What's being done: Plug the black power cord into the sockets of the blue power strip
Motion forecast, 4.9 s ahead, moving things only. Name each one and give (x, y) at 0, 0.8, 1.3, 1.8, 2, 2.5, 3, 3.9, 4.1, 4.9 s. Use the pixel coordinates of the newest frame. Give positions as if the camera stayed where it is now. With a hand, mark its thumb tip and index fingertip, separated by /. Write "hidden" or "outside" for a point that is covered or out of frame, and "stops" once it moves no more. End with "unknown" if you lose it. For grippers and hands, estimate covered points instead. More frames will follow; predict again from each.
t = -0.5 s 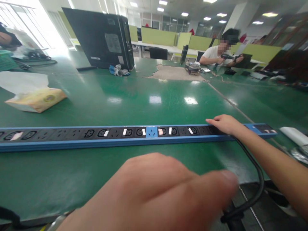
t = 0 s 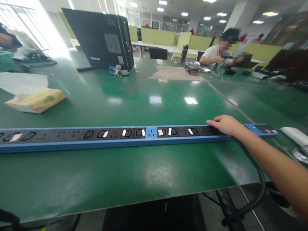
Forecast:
black power cord with plug: (260, 173) (255, 171) (252, 175) (281, 165) (281, 164) (275, 165) (272, 165) (245, 163) (242, 157) (207, 162)
right hand: (233, 121)/(240, 128) (234, 121)/(240, 128) (245, 124)/(249, 126) (278, 122)/(281, 123) (277, 124)/(280, 126) (271, 126)/(275, 127) (266, 118)/(270, 124) (246, 122)/(254, 127) (241, 114)/(248, 121) (207, 122)/(213, 125)

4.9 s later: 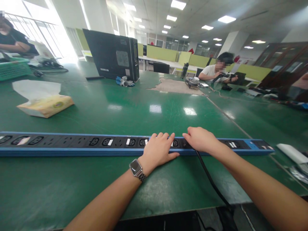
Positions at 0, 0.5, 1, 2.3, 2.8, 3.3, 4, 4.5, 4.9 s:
black power cord with plug: (208, 175) (202, 176) (203, 177) (156, 162) (160, 183) (164, 186) (129, 173) (116, 194) (116, 202)
left hand: (205, 154)/(201, 134) (205, 154)/(201, 137) (204, 154)/(198, 139) (173, 117)/(169, 111) (183, 139)/(183, 134) (185, 145)/(188, 139) (143, 129)/(139, 123) (148, 141)/(148, 132) (149, 147)/(149, 137)
right hand: (209, 134)/(214, 137) (204, 132)/(205, 134) (196, 128)/(202, 135) (223, 135)/(224, 138) stops

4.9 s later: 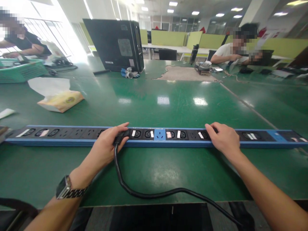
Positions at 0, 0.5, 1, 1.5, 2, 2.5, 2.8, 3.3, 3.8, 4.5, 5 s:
black power cord with plug: (126, 187) (126, 187) (170, 174) (169, 177) (199, 173) (205, 173) (212, 172) (222, 168) (229, 174) (263, 176) (258, 177)
left hand: (155, 138)/(154, 128) (154, 135)/(154, 124) (193, 132)/(190, 127) (191, 135)/(191, 129) (213, 136)/(211, 124) (221, 136)/(228, 130) (223, 137)/(228, 129) (222, 138)/(222, 126) (210, 146)/(207, 126) stops
right hand: (234, 125)/(236, 130) (234, 125)/(235, 129) (234, 125)/(235, 128) (235, 126)/(236, 129) (236, 124)/(237, 131) (236, 124)/(237, 131) (235, 125)/(236, 130) (224, 134)/(227, 132) (244, 134)/(248, 129) (268, 132)/(269, 133) (268, 131)/(269, 132)

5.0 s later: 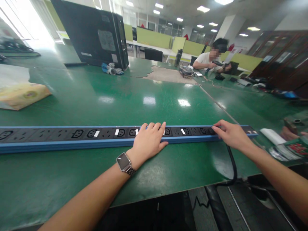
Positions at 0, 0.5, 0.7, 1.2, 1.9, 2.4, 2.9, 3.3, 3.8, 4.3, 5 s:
black power cord with plug: (234, 167) (265, 160) (268, 160) (261, 167) (256, 156) (238, 160) (220, 156) (197, 160) (193, 161) (191, 157) (192, 160)
left hand: (194, 142)/(193, 123) (194, 141)/(193, 123) (194, 141)/(193, 123) (194, 141)/(193, 123) (194, 141)/(193, 123) (194, 141)/(193, 123) (194, 141)/(192, 123) (194, 142)/(193, 123) (194, 143)/(192, 123) (207, 141)/(209, 122) (207, 137)/(212, 126)
right hand: (242, 127)/(243, 128) (264, 119)/(267, 127) (265, 123)/(270, 128) (260, 122)/(265, 128) (257, 114)/(262, 124) (237, 123)/(243, 127) (222, 119)/(225, 123) (203, 122)/(205, 125) (201, 124)/(202, 127) (219, 125)/(220, 123) (223, 129)/(221, 126)

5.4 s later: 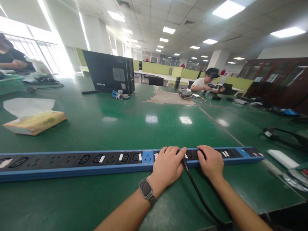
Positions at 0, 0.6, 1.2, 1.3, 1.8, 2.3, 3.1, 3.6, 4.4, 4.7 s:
black power cord with plug: (196, 189) (197, 189) (197, 189) (197, 189) (197, 190) (197, 189) (181, 179) (151, 198) (156, 194) (155, 194)
left hand: (209, 162)/(214, 150) (209, 162)/(214, 150) (209, 162)/(214, 150) (209, 162)/(214, 150) (210, 163)/(214, 150) (211, 163)/(214, 150) (182, 135)/(181, 127) (175, 156)/(179, 146) (176, 162)/(183, 148) (177, 162)/(182, 148)

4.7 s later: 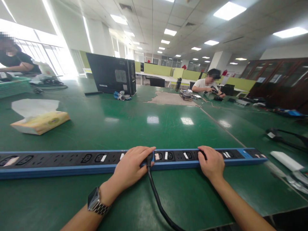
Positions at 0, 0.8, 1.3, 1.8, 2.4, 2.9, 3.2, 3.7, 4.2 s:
black power cord with plug: (155, 193) (158, 195) (157, 195) (159, 198) (113, 198) (91, 214) (92, 218) (104, 217) (160, 199)
left hand: (178, 162)/(183, 148) (177, 162)/(182, 148) (177, 162)/(182, 148) (178, 161)/(183, 147) (138, 145)/(138, 135) (139, 159)/(141, 148) (139, 159)/(141, 149) (142, 163)/(145, 151) (174, 157)/(177, 147)

